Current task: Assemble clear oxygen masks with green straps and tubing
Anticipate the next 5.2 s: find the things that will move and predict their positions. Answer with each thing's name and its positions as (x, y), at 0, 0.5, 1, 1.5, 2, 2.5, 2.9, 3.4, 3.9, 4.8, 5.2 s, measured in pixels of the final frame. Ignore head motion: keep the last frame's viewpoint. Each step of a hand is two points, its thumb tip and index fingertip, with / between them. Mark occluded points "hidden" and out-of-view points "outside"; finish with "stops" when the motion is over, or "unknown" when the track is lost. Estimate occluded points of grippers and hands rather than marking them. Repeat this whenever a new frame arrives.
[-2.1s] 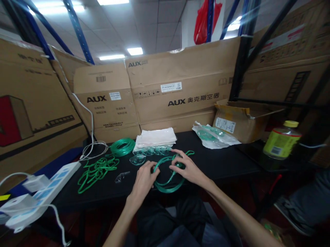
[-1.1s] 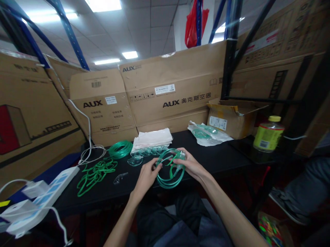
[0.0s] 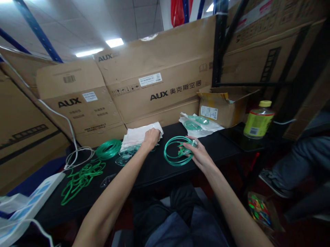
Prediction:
oxygen mask with coiled green tubing: (180, 150) (191, 144) (199, 170) (194, 184) (194, 187) (193, 189) (192, 188) (193, 171) (192, 163) (172, 153) (164, 155)
white and clear packaging pouch: (143, 134) (152, 139) (162, 157) (166, 155) (167, 154) (169, 154) (170, 154) (168, 139) (158, 144) (151, 148) (147, 151)
left hand: (159, 135)/(159, 135) (150, 148)/(154, 146) (162, 183)/(163, 172) (165, 180)/(167, 177) (162, 181)/(167, 175) (162, 176)/(165, 174) (165, 164)/(167, 164) (168, 149)/(171, 147) (168, 152)/(169, 148) (171, 152)/(173, 148) (167, 153)/(170, 149)
right hand: (184, 143)/(188, 137) (196, 135)/(198, 132) (202, 156)/(202, 149) (198, 169)/(197, 160) (197, 169)/(196, 161) (196, 172)/(195, 162) (193, 168)/(193, 163) (195, 156)/(196, 149) (195, 145)/(194, 143) (178, 145)/(181, 142) (172, 157)/(170, 149)

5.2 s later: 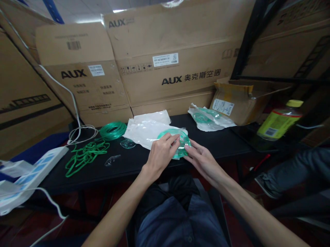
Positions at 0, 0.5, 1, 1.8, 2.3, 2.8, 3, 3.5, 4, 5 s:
oxygen mask with coiled green tubing: (175, 143) (169, 138) (169, 130) (160, 132) (152, 131) (166, 127) (186, 107) (209, 111) (205, 114) (207, 117)
white and clear packaging pouch: (156, 136) (159, 137) (173, 131) (162, 134) (154, 133) (169, 127) (192, 109) (215, 112) (209, 114) (212, 118)
left hand: (178, 141)/(180, 138) (186, 148)/(188, 143) (196, 159)/(197, 153) (170, 141)/(167, 133) (165, 140)/(159, 132) (168, 140)/(168, 136) (170, 142)/(171, 136) (175, 145)/(178, 144) (176, 147)/(179, 147) (176, 148)/(180, 149)
right hand: (185, 146)/(182, 137) (180, 144)/(181, 133) (180, 134)/(182, 125) (172, 140)/(170, 131) (181, 135)/(178, 137) (189, 126)/(190, 122) (209, 113)/(212, 106) (224, 119)/(222, 117) (216, 112)/(215, 106) (199, 130)/(197, 128)

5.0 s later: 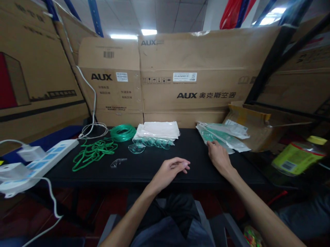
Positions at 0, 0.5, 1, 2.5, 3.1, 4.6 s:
clear oxygen mask: (137, 148) (137, 148) (137, 148) (134, 149) (159, 163) (162, 163)
left hand: (187, 163)/(190, 164) (188, 164)/(191, 165) (189, 168)/(192, 170) (124, 160)/(123, 162) (153, 155)/(152, 154) (152, 158)/(153, 157)

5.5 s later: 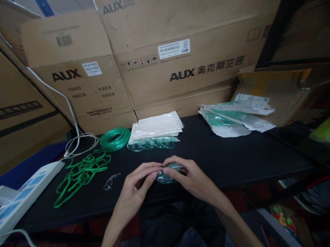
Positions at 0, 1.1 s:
left hand: (156, 174)/(163, 170) (157, 175)/(160, 176)

